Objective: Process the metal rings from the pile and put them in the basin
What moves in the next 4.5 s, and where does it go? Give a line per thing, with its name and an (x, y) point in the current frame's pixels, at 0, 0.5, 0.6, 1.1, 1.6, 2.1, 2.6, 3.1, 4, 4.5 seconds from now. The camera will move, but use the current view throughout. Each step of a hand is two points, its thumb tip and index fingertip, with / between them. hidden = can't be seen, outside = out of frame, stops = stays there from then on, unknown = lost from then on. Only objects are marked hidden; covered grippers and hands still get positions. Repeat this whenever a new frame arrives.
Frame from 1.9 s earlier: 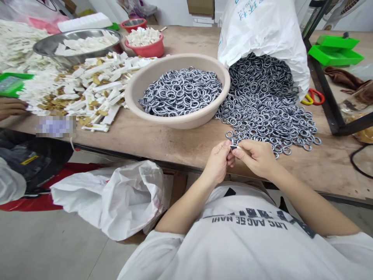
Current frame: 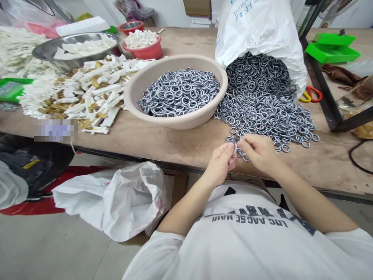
small knife with pale handle: (238, 145) (231, 128) (235, 125) (251, 133) (254, 125) (246, 139) (250, 132) (256, 142) (245, 154) (234, 129)
bunch of metal rings: (234, 148) (215, 147) (212, 149) (239, 145) (241, 142) (239, 146) (233, 148) (231, 152) (237, 161) (222, 153)
left hand: (236, 145)/(234, 158) (216, 141)/(219, 138) (214, 140)/(218, 139) (242, 129)/(241, 136) (244, 124)/(242, 137) (243, 130)/(238, 142) (238, 132)/(236, 145) (235, 146)/(237, 140) (241, 144)/(238, 156) (223, 146)/(225, 143)
right hand: (238, 141)/(244, 150) (231, 130)/(234, 130) (231, 128)/(234, 130) (243, 134)/(243, 134) (245, 127)/(241, 125) (245, 141)/(246, 146) (247, 136)/(246, 137) (242, 146)/(244, 148) (244, 160)/(247, 162) (230, 135)/(236, 132)

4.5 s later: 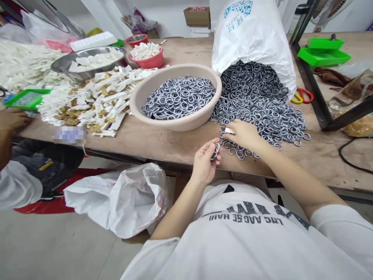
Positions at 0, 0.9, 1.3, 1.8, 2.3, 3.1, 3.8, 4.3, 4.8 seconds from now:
small knife with pale handle: (228, 131) (240, 136) (231, 152) (227, 140) (224, 131) (230, 148) (209, 130) (233, 139) (233, 145)
bunch of metal rings: (216, 152) (229, 157) (223, 158) (221, 167) (204, 144) (223, 156) (208, 157) (222, 149) (224, 152)
metal ring: hidden (205, 128) (205, 128) (205, 128) (205, 128) (205, 128) (215, 135) (222, 141) (227, 145)
left hand: (216, 145)/(218, 143) (230, 143)/(231, 154) (225, 143)/(226, 153) (222, 155)/(224, 166) (211, 140)/(213, 140) (222, 138)/(226, 152) (207, 146)/(212, 144) (222, 138)/(226, 140) (224, 138)/(227, 148)
right hand: (225, 135)/(230, 133) (236, 141)/(234, 146) (228, 156)/(238, 160) (228, 129)/(235, 136) (220, 136)/(227, 139) (227, 151)/(234, 156) (209, 132)/(209, 128) (224, 141)/(225, 141) (229, 147)/(236, 151)

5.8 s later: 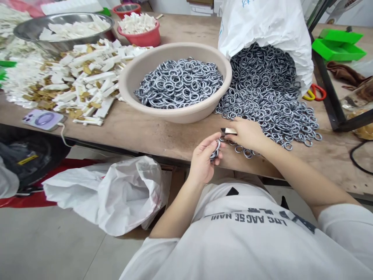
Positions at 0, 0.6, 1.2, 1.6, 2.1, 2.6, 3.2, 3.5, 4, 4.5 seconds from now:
small knife with pale handle: (229, 131) (256, 133) (257, 149) (257, 152) (239, 130) (242, 129) (256, 136) (255, 130) (247, 146) hidden
bunch of metal rings: (215, 152) (239, 149) (246, 154) (248, 155) (222, 148) (220, 149) (242, 151) (239, 153) (238, 154) (229, 146)
metal ring: (225, 136) (225, 136) (225, 136) (225, 136) (225, 136) (229, 137) (245, 141) (243, 142) (242, 147) hidden
left hand: (217, 141)/(221, 138) (246, 139)/(244, 145) (251, 143)/(247, 152) (251, 146)/(248, 155) (225, 143)/(225, 145) (222, 134)/(223, 139) (247, 138)/(247, 141) (246, 138)/(243, 145) (245, 137)/(242, 145) (238, 131)/(235, 140)
right hand: (227, 134)/(231, 131) (246, 135)/(251, 144) (256, 154)/(261, 160) (255, 157)/(265, 163) (232, 136)/(237, 136) (230, 131)/(232, 137) (249, 139)/(240, 138) (252, 137)/(247, 139) (246, 151)/(251, 155) (262, 121)/(260, 130)

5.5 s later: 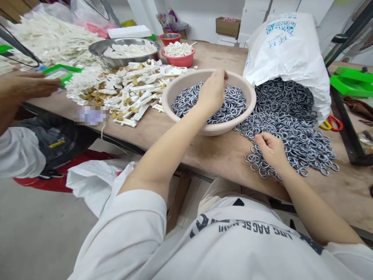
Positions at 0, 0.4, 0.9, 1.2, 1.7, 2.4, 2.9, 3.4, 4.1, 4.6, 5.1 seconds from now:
small knife with pale handle: hidden hidden (284, 136) (287, 136) (277, 142) hidden hidden (268, 127) (270, 140) (259, 147) (262, 137)
bunch of metal rings: hidden hidden (275, 138) (280, 140) (273, 141) (306, 171) outside (352, 270) (262, 146) (257, 148) (251, 154)
left hand: (228, 81)/(227, 80) (252, 136)/(256, 138) (277, 135)/(274, 141) (286, 137)/(276, 146) (279, 134)/(269, 143) (298, 168)/(296, 169) outside (340, 265)/outside (268, 138)/(262, 148) (259, 136)/(255, 149) (256, 147)/(257, 152)
right hand: (256, 137)/(255, 144) (283, 129)/(282, 137) (279, 137)/(277, 138) (283, 139)/(278, 135) (275, 146)/(278, 151) (280, 134)/(280, 143) (288, 133)/(285, 139) (267, 129)/(269, 128) (264, 139)/(263, 141) (262, 146)/(264, 153) (267, 127)/(268, 132)

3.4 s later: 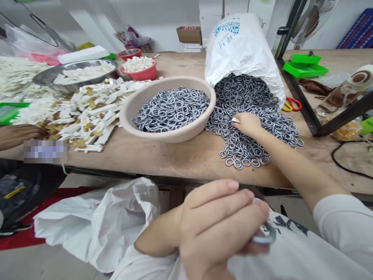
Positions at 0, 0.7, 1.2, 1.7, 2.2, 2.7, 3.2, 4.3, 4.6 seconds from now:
small knife with pale handle: (235, 120) (232, 132) (222, 141) (224, 131) (226, 122) (228, 139) (224, 142) (231, 133) (232, 132)
bunch of metal rings: (262, 233) (225, 140) (219, 143) (215, 150) (212, 150) (222, 147) (220, 148) (217, 148) (227, 145)
left hand: (258, 233)/(293, 224) (227, 131)/(227, 141) (218, 130)/(220, 144) (218, 142)/(222, 146) (211, 137)/(216, 141) (218, 134)/(224, 144) (215, 136)/(221, 147) (217, 134)/(220, 141) (228, 137)/(230, 148)
right hand: (235, 122)/(237, 121) (224, 132)/(227, 135) (223, 140)/(230, 145) (230, 120)/(235, 125) (219, 128)/(221, 129) (221, 145)/(222, 138) (223, 146)/(228, 150) (225, 137)/(235, 140) (224, 132)/(229, 142)

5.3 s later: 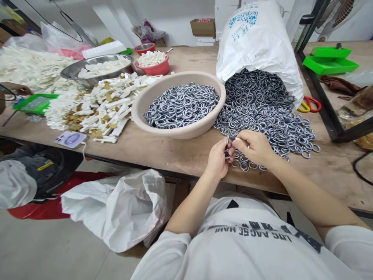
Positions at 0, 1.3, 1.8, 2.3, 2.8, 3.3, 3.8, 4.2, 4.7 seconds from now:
small knife with pale handle: (234, 140) (237, 128) (239, 137) (232, 144) (225, 135) (235, 140) (244, 138) (232, 146) (220, 137)
bunch of metal rings: (227, 149) (221, 150) (224, 149) (225, 151) (210, 156) (226, 152) (231, 151) (229, 154) (205, 158)
left hand: (230, 136)/(230, 147) (220, 136)/(224, 142) (223, 138)/(225, 148) (227, 142)/(227, 152) (208, 143)/(213, 143) (224, 138)/(228, 145) (233, 142)/(232, 152) (231, 146)/(230, 155) (206, 147)/(208, 142)
right hand: (233, 140)/(238, 146) (229, 132)/(232, 135) (230, 140)/(233, 143) (231, 142)/(238, 149) (224, 136)/(227, 135) (228, 143)/(229, 143) (234, 141)/(240, 144) (232, 147)/(242, 153) (222, 140)/(224, 138)

